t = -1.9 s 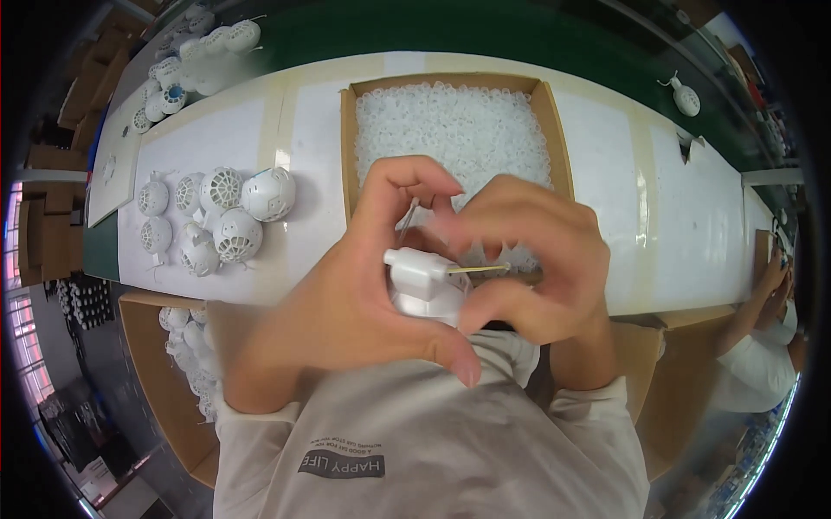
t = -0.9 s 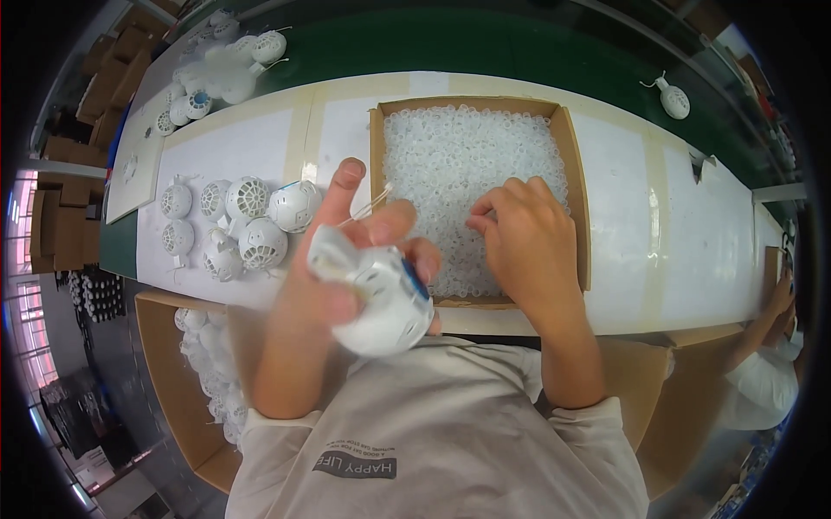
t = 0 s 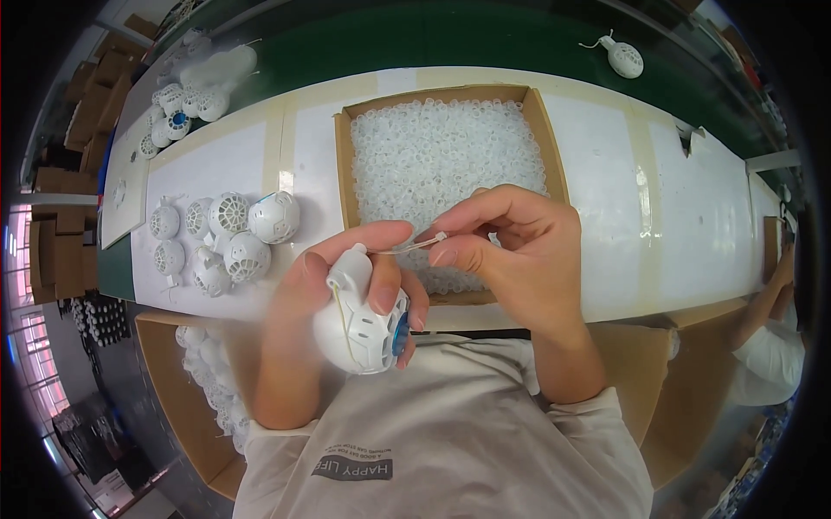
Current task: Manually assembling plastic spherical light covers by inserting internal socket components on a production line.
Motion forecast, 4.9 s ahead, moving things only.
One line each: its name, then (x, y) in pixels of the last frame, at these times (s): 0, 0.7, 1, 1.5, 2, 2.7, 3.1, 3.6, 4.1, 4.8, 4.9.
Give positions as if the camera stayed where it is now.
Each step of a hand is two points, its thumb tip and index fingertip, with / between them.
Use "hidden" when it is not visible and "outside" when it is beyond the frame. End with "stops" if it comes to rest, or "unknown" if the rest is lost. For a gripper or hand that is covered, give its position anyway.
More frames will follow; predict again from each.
white spherical light cover: (361, 324) (382, 324) (355, 263) (372, 280) (370, 298) (273, 358) hidden hidden hidden hidden hidden
white spherical light cover: (164, 221) (164, 221) (164, 221) (164, 221) (164, 221) (164, 221) (164, 221) (153, 193) (304, 335) (326, 330) (326, 331)
small translucent plastic ring: (439, 237) (409, 262) (436, 242) (423, 267) (411, 273) hidden hidden hidden hidden hidden hidden
small translucent plastic ring: hidden hidden hidden hidden hidden hidden hidden (427, 221) (426, 229) (407, 255) (413, 253)
left hand: (273, 258)/(403, 218) (401, 402)/(411, 241) (388, 307)/(342, 212) (395, 301)/(382, 234) (382, 299)/(380, 252) (314, 367)/(284, 326) (169, 359)/(147, 328) (172, 193)/(157, 172) (288, 316)/(346, 251) (335, 327)/(370, 268) (337, 329)/(372, 271)
right hand: (431, 255)/(439, 227) (416, 272)/(412, 252) (436, 261)/(435, 236) (413, 293)/(416, 256) (412, 284)/(413, 266) (399, 313)/(396, 293) (464, 217)/(457, 202) (443, 222)/(434, 211) (434, 242)/(437, 189) (423, 266)/(414, 231) (423, 265)/(418, 229)

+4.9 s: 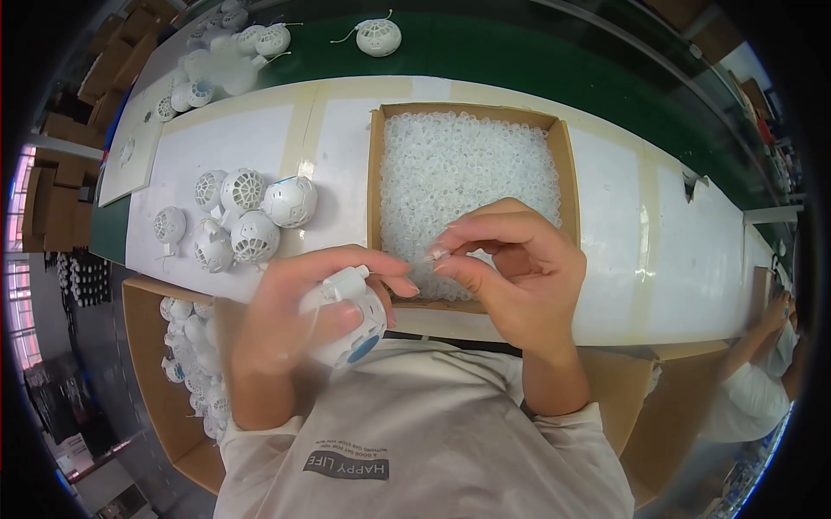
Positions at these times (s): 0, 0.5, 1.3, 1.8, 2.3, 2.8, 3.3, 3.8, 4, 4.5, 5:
white spherical light cover: (343, 320) (347, 324) (364, 313) (386, 337) (395, 335) (390, 321) (397, 335) (313, 243) (309, 270) (354, 256) (359, 257)
small translucent plastic ring: (439, 256) (410, 275) (416, 306) (423, 317) (423, 313) hidden hidden hidden hidden hidden hidden
small translucent plastic ring: hidden hidden hidden hidden hidden hidden hidden hidden hidden (455, 232) (423, 260)
left hand: (360, 319)/(394, 267) (360, 325)/(402, 267) (412, 360)/(392, 314) (375, 337)/(394, 302) (418, 340)/(415, 308) (428, 405)/(418, 240) (449, 382)/(453, 288) (255, 205)/(288, 169) (218, 249)/(293, 164) (344, 242)/(341, 215) (381, 255)/(378, 239)
right hand: (444, 268)/(450, 233) (422, 294)/(424, 255) (416, 334)/(433, 281) (421, 335)/(436, 315) (449, 340)/(440, 318) (410, 362)/(402, 306) (420, 338)/(405, 312) (468, 237)/(473, 211) (463, 238)/(466, 225) (464, 245)/(466, 239) (425, 273)/(431, 258)

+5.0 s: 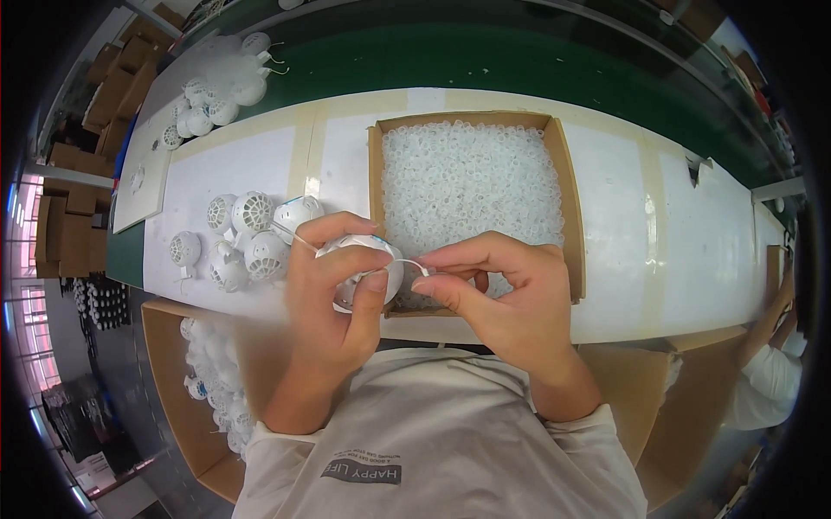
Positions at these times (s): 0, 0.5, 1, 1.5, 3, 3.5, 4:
white spherical light cover: (361, 271) (361, 272) (375, 294) (401, 315) hidden hidden hidden
small translucent plastic ring: (423, 270) (419, 270) (407, 285) (420, 288) hidden hidden hidden
left hand: (384, 268)/(379, 253) (386, 269)/(384, 255) (409, 300)/(404, 247) (449, 322)/(367, 201) (185, 383)/(162, 333) outside outside
right hand: (426, 283)/(431, 268) (426, 288)/(427, 265) (417, 292)/(408, 269) (419, 302)/(426, 281) (467, 255)/(469, 244) (470, 257)/(480, 249) (457, 283)/(459, 269)

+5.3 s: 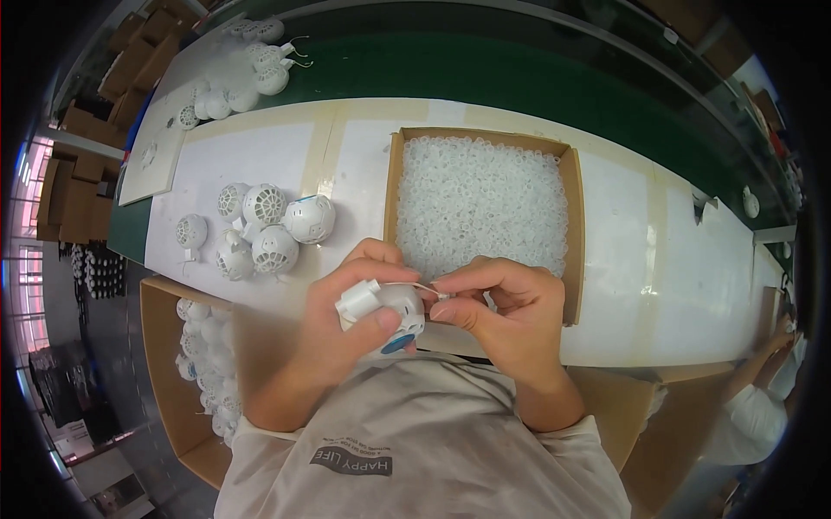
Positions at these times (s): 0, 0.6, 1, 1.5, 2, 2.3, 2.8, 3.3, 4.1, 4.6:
white spherical light cover: (387, 319) (404, 346) (405, 371) (394, 350) (372, 332) (375, 335) (396, 312) (412, 286) (418, 265) (433, 310)
small translucent plastic ring: (439, 296) (432, 328) (432, 317) hidden hidden hidden hidden hidden hidden hidden
small translucent plastic ring: hidden hidden hidden hidden hidden (484, 228) (478, 248) (474, 280) (507, 256) (478, 285)
left hand: (394, 315)/(413, 273) (424, 365)/(443, 274) (408, 328)/(464, 295) (388, 358)/(432, 260) (353, 303)/(365, 263) (356, 311)/(361, 274) (373, 311)/(352, 273) (462, 297)/(416, 277) (455, 264)/(436, 257) (419, 299)/(393, 271)
right hand: (435, 311)/(438, 288) (426, 346)/(430, 315) (437, 323)/(446, 314) (453, 298)/(466, 288) (498, 239)/(499, 230) (495, 237)/(498, 232) (492, 251)/(496, 249) (485, 278)/(482, 274) (510, 257)/(508, 250) (490, 289)/(488, 272)

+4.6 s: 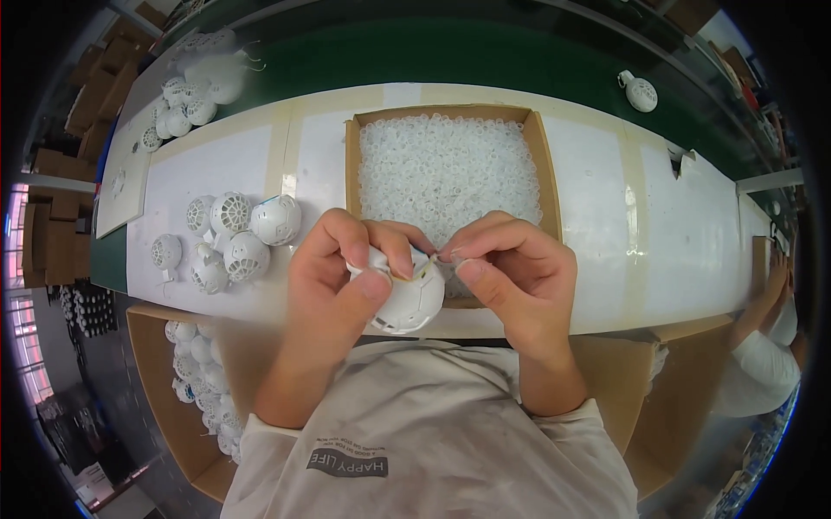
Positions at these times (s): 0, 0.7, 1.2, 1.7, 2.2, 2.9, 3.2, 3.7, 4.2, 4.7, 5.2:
white spherical light cover: (404, 295) (408, 298) (398, 268) (372, 259) (380, 275) (410, 305) (404, 313) (419, 327) hidden hidden hidden
small translucent plastic ring: (449, 263) (449, 267) (451, 272) (474, 253) (451, 265) (450, 285) (445, 288) (448, 285) hidden hidden hidden
left hand: (384, 284)/(356, 259) (372, 286)/(345, 259) (412, 274)/(349, 255) (427, 272)/(390, 275) (425, 282)/(422, 259) (437, 304)/(439, 246) (428, 305)/(432, 243) (436, 296)/(446, 238) (198, 381)/(169, 334) (144, 115)/(144, 95) (204, 54)/(204, 46)
right hand: (463, 266)/(458, 248) (458, 267)/(444, 262) (461, 274)/(450, 264) (494, 251)/(475, 243) (467, 276)/(464, 259) (460, 282)/(450, 276) (456, 295)/(453, 298) (459, 284)/(476, 292) (448, 277)/(438, 241) (460, 230)/(459, 211) (494, 248)/(490, 229)

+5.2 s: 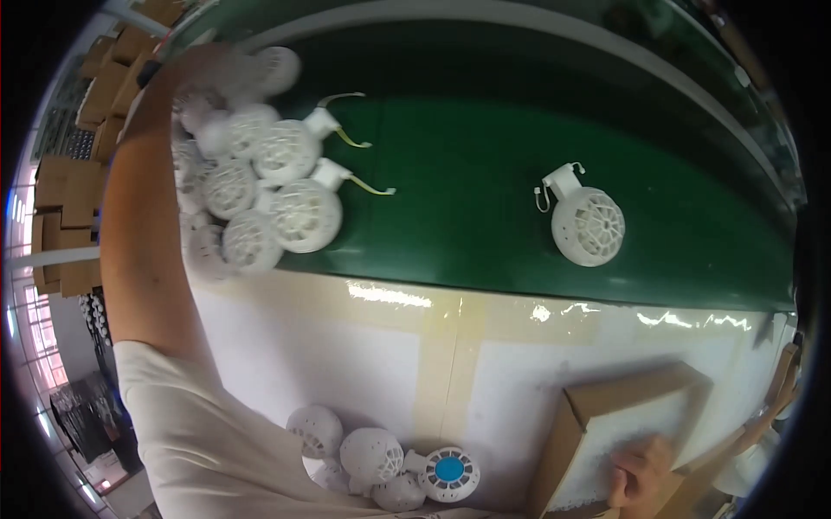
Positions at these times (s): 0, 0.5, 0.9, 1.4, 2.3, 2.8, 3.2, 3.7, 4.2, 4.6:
white spherical light cover: (587, 227) (587, 227) (587, 227) (587, 227) (433, 318) (437, 409) (442, 403) stops
white spherical light cover: (306, 214) (306, 214) (306, 214) (388, 216) (354, 291) (361, 370) stops
white spherical light cover: (286, 151) (286, 151) (286, 151) (326, 172) (255, 343) (255, 343) (284, 311) (273, 342) stops
white spherical light cover: (252, 241) (252, 241) (314, 244) (303, 255) (380, 438) stops
white spherical light cover: hidden (265, 127) (252, 154) (260, 206) (292, 393) stops
white spherical light cover: (230, 188) (253, 186) (248, 253) (241, 266) (326, 441) stops
white spherical light cover: (210, 249) (251, 295) (268, 360) (287, 394) (362, 475) stops
white spherical light cover: hidden (206, 275) (209, 338) (270, 339) (473, 449) stops
white spherical light cover: hidden (327, 81) (337, 71) (300, 133) (225, 320) (225, 320) (225, 320) (234, 309) (217, 387) (217, 387)
white spherical light cover: (274, 69) (274, 69) (274, 69) (236, 142) (211, 218) (236, 227) (224, 242) (191, 318) stops
white spherical light cover: hidden hidden hidden hidden hidden hidden hidden (144, 489) (144, 489) (122, 293)
white spherical light cover: hidden hidden hidden (248, 355) (321, 444) (321, 444) (321, 444) (287, 464) (296, 491) hidden
left hand: (229, 69)/(228, 54) (220, 99)/(224, 108) (223, 150)/(226, 156) (235, 94)/(249, 87) (198, 185)/(197, 171) (216, 208)/(228, 199) (206, 234)/(212, 221) (288, 485)/(278, 474) (330, 509)/(288, 503) (154, 267)/(111, 237)
right hand: (613, 470)/(618, 461) (647, 480)/(642, 485) (308, 77)/(316, 34) (236, 127)/(241, 119) (352, 288)/(373, 242) (373, 391)/(366, 322) (236, 264)/(234, 208) (218, 288)/(213, 247) (602, 460)/(602, 455) (592, 450)/(596, 450)

